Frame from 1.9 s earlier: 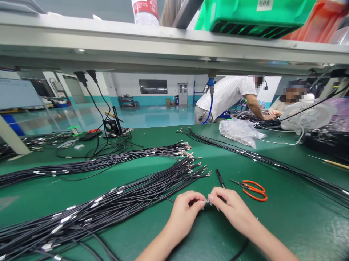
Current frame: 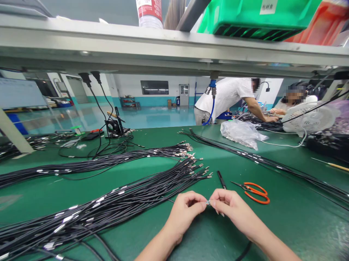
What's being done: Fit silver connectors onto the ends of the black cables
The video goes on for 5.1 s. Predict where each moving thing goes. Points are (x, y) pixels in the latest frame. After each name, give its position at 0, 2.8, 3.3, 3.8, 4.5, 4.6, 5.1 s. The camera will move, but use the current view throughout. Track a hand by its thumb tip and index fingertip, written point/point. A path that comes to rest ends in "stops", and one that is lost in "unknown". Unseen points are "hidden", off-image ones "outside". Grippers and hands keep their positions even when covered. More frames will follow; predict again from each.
black cable with silver connector: hidden (205, 185) (212, 185) (220, 192) (213, 190) (213, 189) (217, 193)
left hand: (208, 206)/(210, 207) (192, 194)/(194, 195) (201, 191)/(206, 193) (228, 196)/(226, 204) (218, 191)/(219, 192) (219, 192)/(220, 192) (225, 193)/(227, 200)

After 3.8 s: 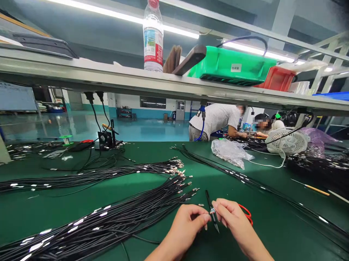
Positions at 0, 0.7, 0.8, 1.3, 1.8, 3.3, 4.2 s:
orange-handled scissors: (245, 212) (245, 212) (245, 212) (245, 212) (245, 212) (245, 212) (226, 198)
black cable with silver connector: (204, 214) (199, 211) (199, 210) (202, 214) (203, 215) (202, 216) (190, 200)
left hand: (212, 218)/(210, 227) (203, 213)/(204, 214) (204, 213)/(205, 214) (209, 215)/(211, 223) (213, 217)/(213, 220) (210, 218)/(211, 222) (194, 202)/(194, 203)
right hand: (212, 201)/(222, 220) (210, 205)/(214, 216) (210, 205)/(214, 216) (213, 204)/(220, 218) (212, 206)/(218, 219) (210, 208)/(217, 222) (227, 200)/(225, 195)

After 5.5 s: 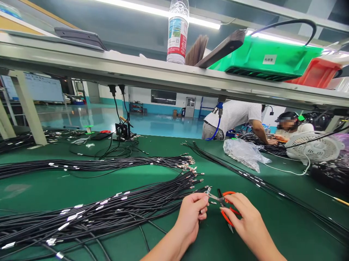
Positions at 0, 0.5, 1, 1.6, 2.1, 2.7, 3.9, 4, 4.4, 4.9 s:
orange-handled scissors: (226, 203) (226, 204) (227, 204) (248, 212) (268, 218) stops
black cable with silver connector: (206, 194) (206, 194) (206, 194) (209, 196) (215, 208) (218, 210) stops
left hand: (211, 198)/(210, 200) (211, 198)/(210, 201) (211, 198)/(209, 201) (214, 201)/(214, 202) (223, 210)/(221, 219) (225, 212)/(225, 220) (223, 214)/(223, 215) stops
right hand: (226, 207)/(224, 201) (225, 207)/(224, 202) (226, 206)/(224, 204) (251, 207)/(253, 218) (223, 205)/(225, 218) (229, 206)/(235, 222) stops

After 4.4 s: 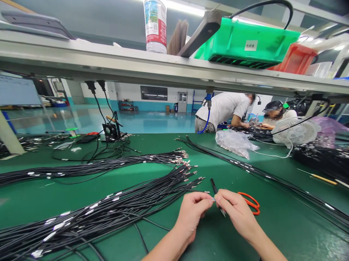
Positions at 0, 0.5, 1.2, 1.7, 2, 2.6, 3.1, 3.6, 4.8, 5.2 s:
black cable with silver connector: hidden hidden (197, 193) (202, 203) (201, 195) (206, 187) (211, 195) (211, 196) stops
left hand: (214, 202)/(214, 205) (213, 202)/(215, 206) outside/(241, 258) (199, 214)/(200, 208) (186, 196)/(191, 193) (199, 194)/(202, 199) (216, 199)/(219, 203) (216, 195)/(216, 206) (219, 198)/(221, 202) (217, 198)/(219, 204)
right hand: (217, 196)/(225, 210) (217, 196)/(225, 211) (221, 199)/(219, 203) (214, 203)/(210, 208) (213, 192)/(214, 201) (225, 182)/(219, 182) (221, 187)/(215, 187) (221, 190)/(224, 202) (219, 192)/(226, 205) (220, 191)/(227, 205)

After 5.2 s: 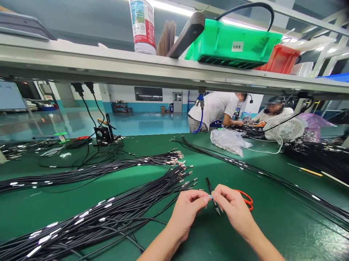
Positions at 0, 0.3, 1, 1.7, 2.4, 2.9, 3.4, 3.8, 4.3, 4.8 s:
black cable with silver connector: (204, 199) (204, 198) hidden hidden hidden (220, 257) stops
black cable with silver connector: hidden hidden (191, 190) (200, 195) (201, 198) stops
left hand: (210, 198)/(213, 204) (211, 197)/(212, 204) outside (202, 199)/(206, 194) (206, 199)/(209, 200) (205, 199)/(208, 202) (203, 201)/(208, 204) (204, 200)/(208, 203) (208, 201)/(208, 202) (208, 202)/(208, 202)
right hand: (213, 191)/(221, 204) (213, 193)/(219, 205) (211, 199)/(204, 189) (209, 193)/(208, 197) (212, 192)/(216, 205) (211, 194)/(215, 206) stops

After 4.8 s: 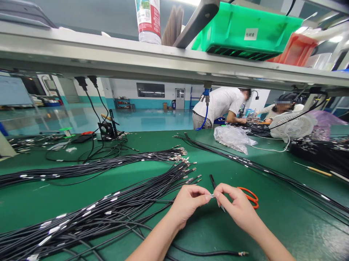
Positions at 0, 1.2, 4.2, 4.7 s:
black cable with silver connector: hidden hidden (194, 181) (214, 196)
left hand: (214, 198)/(213, 199) (212, 198)/(218, 197) (183, 189)/(186, 190) (216, 197)/(222, 203)
right hand: (216, 192)/(219, 203) (219, 190)/(224, 201) (205, 215)/(211, 223) (220, 185)/(219, 191)

